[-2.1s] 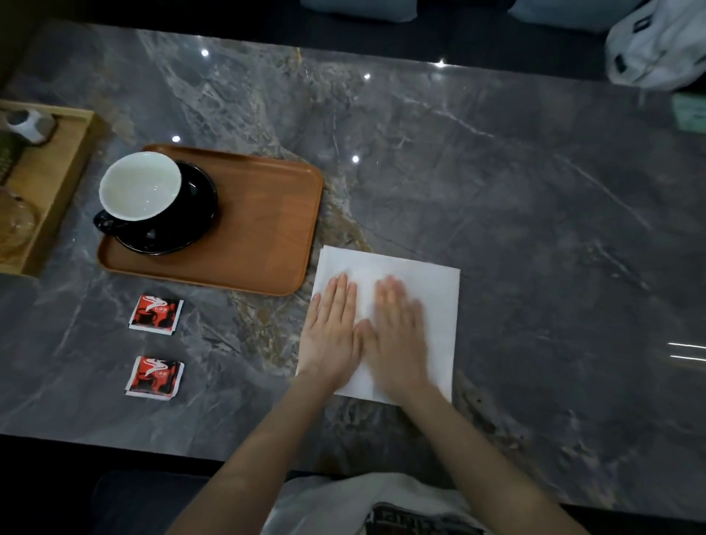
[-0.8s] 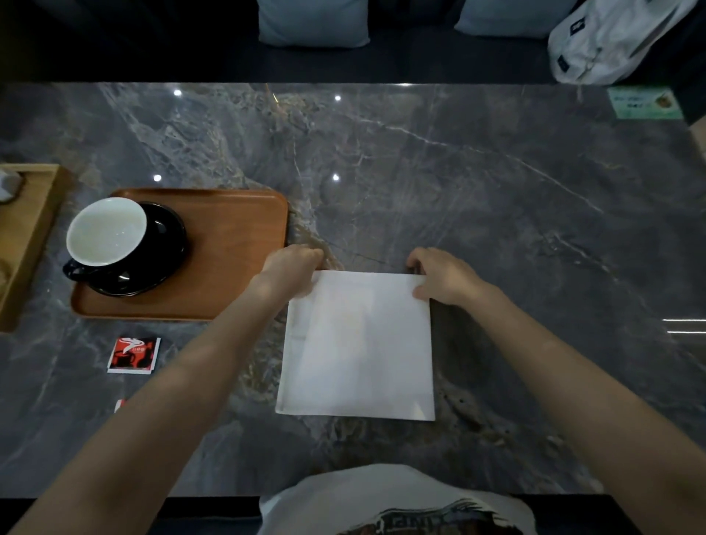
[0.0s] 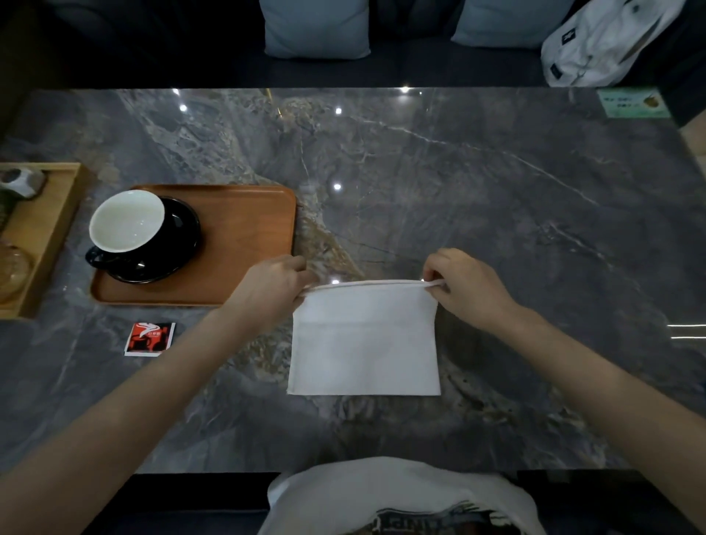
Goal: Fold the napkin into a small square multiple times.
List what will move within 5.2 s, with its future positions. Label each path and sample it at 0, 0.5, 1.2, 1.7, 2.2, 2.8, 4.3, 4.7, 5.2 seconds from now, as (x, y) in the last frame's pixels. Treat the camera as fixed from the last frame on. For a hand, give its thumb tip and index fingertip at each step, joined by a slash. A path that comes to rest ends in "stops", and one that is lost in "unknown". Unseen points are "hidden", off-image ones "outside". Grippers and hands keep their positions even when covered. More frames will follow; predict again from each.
white paper napkin: (365, 336) (364, 355) (363, 356) (365, 357) (365, 356) (364, 357) (364, 355) (352, 355) (336, 357)
left hand: (284, 300)/(298, 293) (293, 370)/(312, 346) (314, 400)/(312, 380) (367, 363)/(360, 321) (320, 357)/(306, 324) (322, 353)/(309, 321) (364, 355)/(354, 322) (358, 362)/(348, 336) (350, 395)/(344, 355)
right hand: (433, 281)/(430, 281) (450, 385)/(420, 347) (412, 379)/(409, 360) (341, 344)/(348, 304) (401, 357)/(418, 318) (364, 351)/(379, 307) (421, 331)/(417, 326) (386, 332)/(378, 303) (359, 321)/(343, 326)

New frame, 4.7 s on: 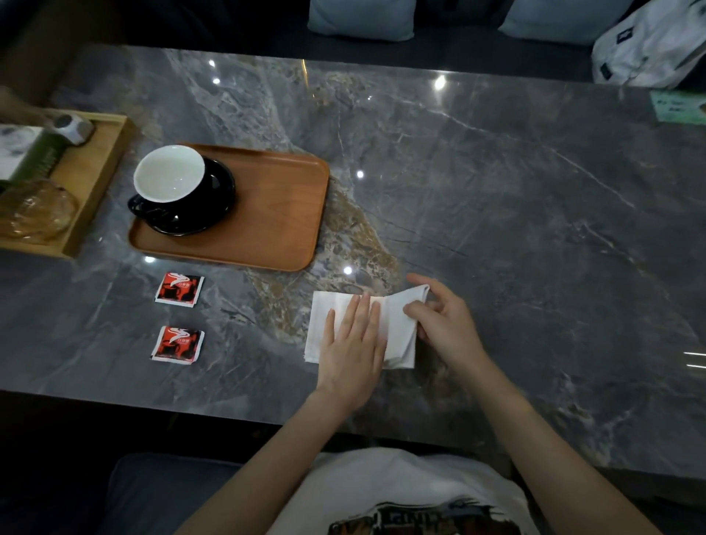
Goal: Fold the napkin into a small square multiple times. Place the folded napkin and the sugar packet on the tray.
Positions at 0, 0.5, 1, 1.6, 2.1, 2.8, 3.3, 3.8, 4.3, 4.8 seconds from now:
white paper napkin: (368, 329) (354, 328) (351, 329) (348, 329) (344, 330) (345, 329) (344, 327) (340, 322) (312, 292) (289, 212)
left hand: (376, 334)/(368, 309) (365, 364)/(362, 326) (305, 331)/(306, 325) (314, 333)/(310, 341) (316, 336)/(301, 352) (315, 333)/(303, 313) (317, 338)/(303, 320) (313, 335)/(302, 318) (285, 293)/(294, 294) (246, 180)/(253, 186)
right hand: (408, 306)/(403, 278) (383, 293)/(368, 295) (327, 289)/(332, 300) (315, 286)/(324, 292) (335, 283)/(331, 273) (342, 327)/(364, 285) (357, 332)/(384, 287) (355, 319)/(371, 286) (316, 264)/(319, 255) (295, 180)/(294, 178)

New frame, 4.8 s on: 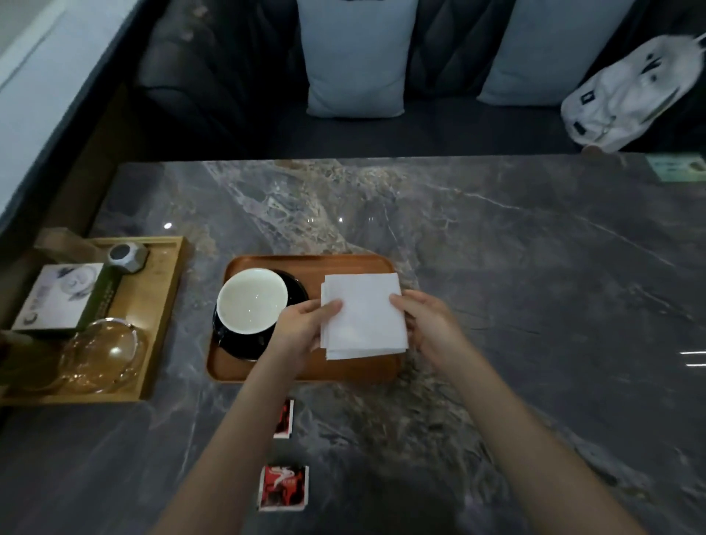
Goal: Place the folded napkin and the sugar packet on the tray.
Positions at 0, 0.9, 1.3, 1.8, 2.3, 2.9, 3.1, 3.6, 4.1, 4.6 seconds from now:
white paper napkin: (363, 315) (357, 296) (356, 293) (352, 287) stops
red and black sugar packet: (281, 418) (281, 418) (281, 418) (281, 418) (281, 418) (272, 415) (274, 416) (342, 352) (361, 346) (362, 353)
red and black sugar packet: (284, 486) (284, 486) (284, 486) (284, 486) (284, 486) (281, 491) (287, 486) (357, 382) (367, 359) (366, 361)
left hand: (341, 305)/(342, 305) (329, 273)/(321, 278) (325, 278)/(322, 277) (315, 309)/(323, 302) (259, 416)/(259, 401) (264, 416)/(257, 394) (266, 415)/(259, 400) (329, 344)/(327, 335) (352, 340)/(352, 332) (345, 340)/(353, 334)
right hand: (388, 297)/(384, 293) (381, 268)/(385, 274) (385, 268)/(386, 272) (366, 312)/(362, 305) (304, 452)/(307, 438) (285, 489)/(286, 464) (294, 477)/(292, 464) (366, 379)/(364, 371) (374, 355)/(369, 346) (375, 352)/(373, 340)

